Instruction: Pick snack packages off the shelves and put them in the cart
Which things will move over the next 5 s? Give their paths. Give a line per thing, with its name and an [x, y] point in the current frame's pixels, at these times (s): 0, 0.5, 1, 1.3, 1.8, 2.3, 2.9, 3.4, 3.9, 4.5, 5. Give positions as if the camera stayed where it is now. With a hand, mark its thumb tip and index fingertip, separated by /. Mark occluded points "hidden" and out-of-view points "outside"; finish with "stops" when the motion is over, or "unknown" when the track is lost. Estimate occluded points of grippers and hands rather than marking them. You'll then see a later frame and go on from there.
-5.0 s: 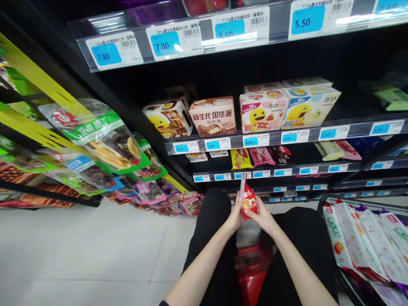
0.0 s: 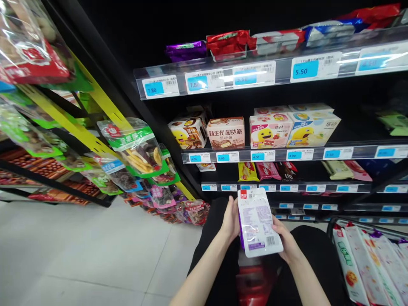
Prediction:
purple and white blueberry cookie pouch: [258, 222] [260, 218] [261, 218] [260, 216] [261, 220] [267, 215] [264, 225] [256, 211] [263, 214] [266, 215] [271, 223]
left hand: [237, 198]/[251, 196] [257, 223]/[253, 206] [257, 220]/[254, 207] [256, 219]/[254, 208] [258, 226]/[254, 209] [246, 209]/[260, 210] [261, 235]/[260, 209] unknown
right hand: [271, 225]/[262, 213] [267, 222]/[266, 207] [268, 222]/[267, 209] [268, 222]/[266, 210] [268, 227]/[267, 210] [277, 218]/[268, 214] [268, 218]/[265, 213] [262, 226]/[267, 212] [269, 221]/[270, 213] [273, 222]/[272, 212] [281, 216]/[271, 214]

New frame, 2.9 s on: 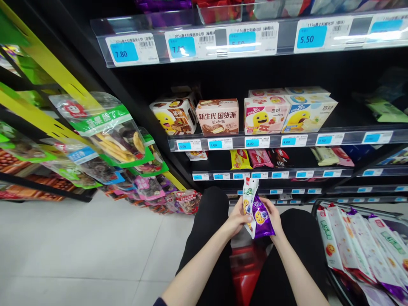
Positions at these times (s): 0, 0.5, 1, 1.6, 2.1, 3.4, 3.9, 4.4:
purple and white blueberry cookie pouch: [256, 211] [248, 198] [255, 200] [258, 201] [263, 209] [253, 200] stops
right hand: [260, 204]/[257, 200] [254, 212]/[259, 198] [261, 207]/[261, 199] [265, 208]/[264, 198] [273, 201]/[263, 200] [266, 207]/[263, 201] [262, 210]/[260, 205] [270, 204]/[262, 197]

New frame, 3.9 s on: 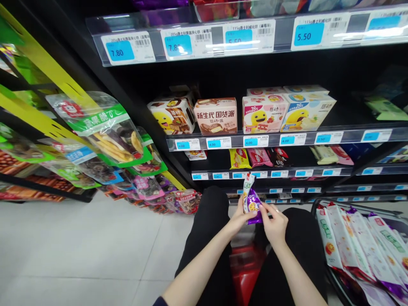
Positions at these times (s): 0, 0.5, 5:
red and white strawberry cookie pouch: [196, 155] [196, 155] [207, 168]
left hand: [253, 208]/[248, 193] [241, 200]/[249, 202] [199, 166]/[202, 164]
right hand: [262, 209]/[260, 204] [270, 203]/[262, 196] [316, 227]/[306, 225]

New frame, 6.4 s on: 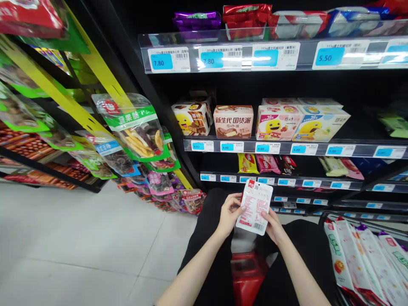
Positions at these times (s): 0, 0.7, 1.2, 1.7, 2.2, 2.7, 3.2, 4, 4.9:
red and white strawberry cookie pouch: [254, 207] [254, 206] [232, 205] [242, 206] [253, 207] [254, 205] [252, 211] [255, 211] [271, 213]
left hand: [245, 208]/[240, 209] [245, 206]/[240, 209] [229, 198]/[239, 202] unknown
right hand: [262, 211]/[258, 202] [262, 210]/[257, 201] [277, 204]/[262, 203] [277, 203]/[265, 202] [262, 209]/[259, 206] [263, 208]/[260, 208] [271, 210]/[266, 209] [267, 210]/[269, 218] [283, 223]/[281, 214]

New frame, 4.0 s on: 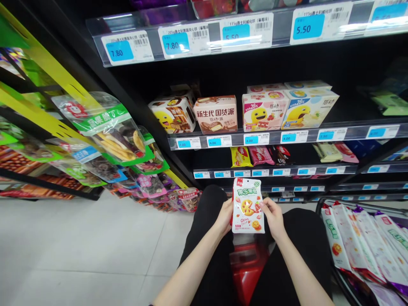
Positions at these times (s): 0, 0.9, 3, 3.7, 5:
red and white strawberry cookie pouch: [248, 206] [265, 206] [264, 193] [265, 192] [265, 204]
left hand: [242, 201]/[244, 199] [255, 205]/[249, 193] unknown
right hand: [260, 203]/[263, 211] [276, 215]/[275, 206] [270, 191]/[267, 188] [270, 191]/[267, 187] [259, 203]/[260, 195]

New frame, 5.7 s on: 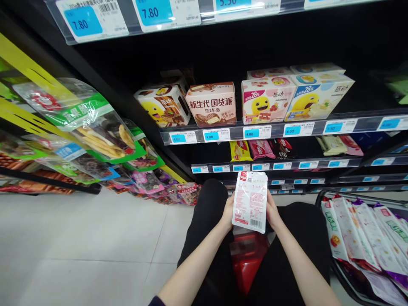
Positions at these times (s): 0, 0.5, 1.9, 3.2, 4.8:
red and white strawberry cookie pouch: [250, 201] [250, 201] [237, 197] [241, 199] [254, 203]
left hand: [246, 201]/[246, 199] [246, 200]/[247, 198] [234, 194]/[234, 194] [231, 197]/[234, 196] [253, 215]/[253, 192]
right hand: [260, 198]/[259, 189] [259, 198]/[259, 189] [275, 198]/[275, 189] [276, 197]/[276, 187] unknown

